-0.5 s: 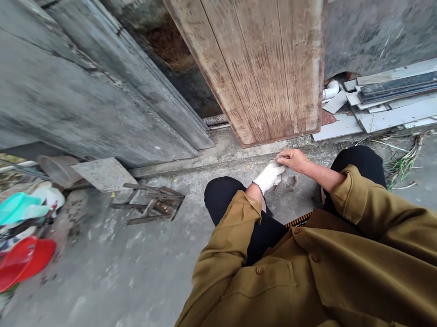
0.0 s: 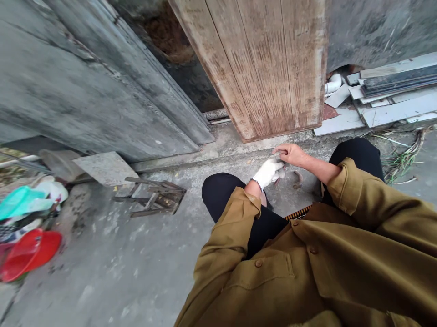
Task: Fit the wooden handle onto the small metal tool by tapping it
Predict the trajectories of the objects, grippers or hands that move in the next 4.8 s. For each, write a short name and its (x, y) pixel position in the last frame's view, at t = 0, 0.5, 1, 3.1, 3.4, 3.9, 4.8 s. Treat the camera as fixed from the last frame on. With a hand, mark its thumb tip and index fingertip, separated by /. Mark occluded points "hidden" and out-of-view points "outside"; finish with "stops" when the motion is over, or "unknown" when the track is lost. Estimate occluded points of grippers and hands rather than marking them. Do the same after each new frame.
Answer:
small rusty curved metal tool: (296, 178) (291, 179) (292, 179) (290, 182) (290, 177) stops
left hand: (286, 162)/(287, 162) (282, 157)/(282, 156) (273, 156)/(274, 163) (273, 159)/(270, 159) (273, 162)/(270, 164) stops
right hand: (278, 157)/(273, 155) (275, 152)/(273, 156) (278, 147)/(276, 152) unknown

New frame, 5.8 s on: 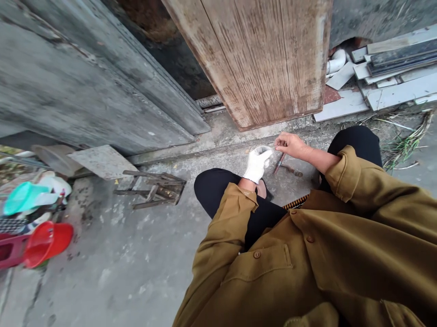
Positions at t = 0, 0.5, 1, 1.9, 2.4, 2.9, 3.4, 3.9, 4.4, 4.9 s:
right hand: (276, 149)/(276, 148) (276, 149)/(278, 152) (276, 150)/(275, 150) (277, 152)/(283, 152) (277, 148)/(276, 148) (277, 149)/(279, 150) (277, 149)/(275, 149) (277, 151)/(282, 151) (279, 151)/(284, 152) (278, 147)/(278, 148)

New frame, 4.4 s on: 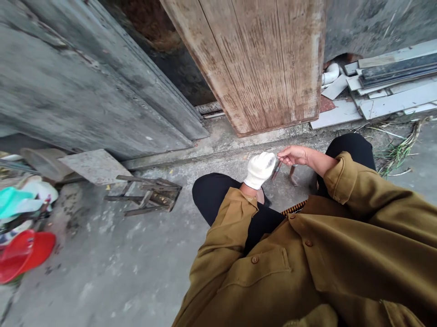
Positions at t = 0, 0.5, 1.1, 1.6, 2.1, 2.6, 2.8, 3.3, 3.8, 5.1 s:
left hand: (274, 159)/(274, 158) (272, 156)/(272, 156) (272, 156)/(272, 156) (274, 156)/(273, 158) (275, 160)/(276, 159) (274, 157)/(273, 157) (275, 157)/(274, 157) (275, 159)/(276, 158) (274, 158)/(274, 158) (278, 159)/(282, 169)
right hand: (277, 157)/(282, 157) (277, 153)/(276, 153) (276, 157)/(277, 157) (275, 154)/(275, 153) (277, 155)/(283, 156) (278, 154)/(278, 153) (278, 152)/(278, 154) (278, 157)/(282, 159) (278, 152)/(280, 155) (284, 163)/(286, 165)

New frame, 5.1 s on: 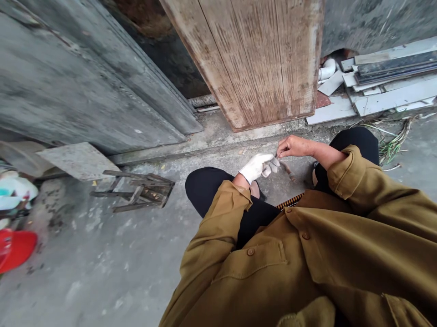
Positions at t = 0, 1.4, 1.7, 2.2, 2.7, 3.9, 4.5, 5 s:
left hand: (272, 154)/(277, 163) (278, 164)/(276, 165) (274, 161)/(273, 161) (276, 160)/(277, 164) (278, 162)/(276, 164) (274, 157)/(276, 164) (275, 162)/(276, 165) (274, 162)/(275, 164)

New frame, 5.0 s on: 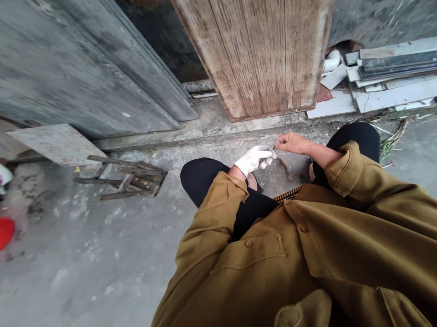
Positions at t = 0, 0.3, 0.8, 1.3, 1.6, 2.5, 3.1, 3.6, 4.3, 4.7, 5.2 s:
left hand: (274, 154)/(275, 156) (277, 155)/(275, 155) (276, 157)/(275, 158) (272, 150)/(273, 151) (269, 149)/(270, 148) (271, 148)/(268, 147) (267, 139)/(267, 147) (272, 144)/(269, 148) (268, 141)/(268, 147) (270, 146)/(267, 149) (270, 148)/(265, 149)
right hand: (278, 149)/(277, 150) (279, 150)/(279, 153) (281, 152)/(278, 154) (278, 148)/(273, 151) (275, 148)/(272, 152) (274, 150)/(276, 152) (272, 141)/(272, 143) (274, 141)/(275, 141) (275, 145)/(274, 146) stops

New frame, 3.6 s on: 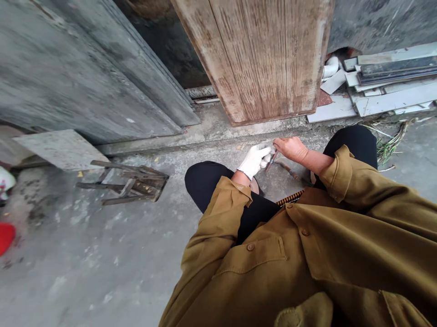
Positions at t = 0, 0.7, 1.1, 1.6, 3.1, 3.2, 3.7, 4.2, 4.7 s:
left hand: (275, 148)/(271, 151) (270, 144)/(271, 151) (273, 150)/(270, 153) (272, 152)/(267, 153) (272, 154)/(275, 163) (272, 154)/(275, 163) (276, 156)/(275, 161) (276, 156)/(275, 158) (274, 146)/(275, 157)
right hand: (276, 145)/(276, 145) (277, 148)/(276, 150) (275, 151)/(275, 151) (275, 148)/(274, 151) (275, 156)/(276, 159) stops

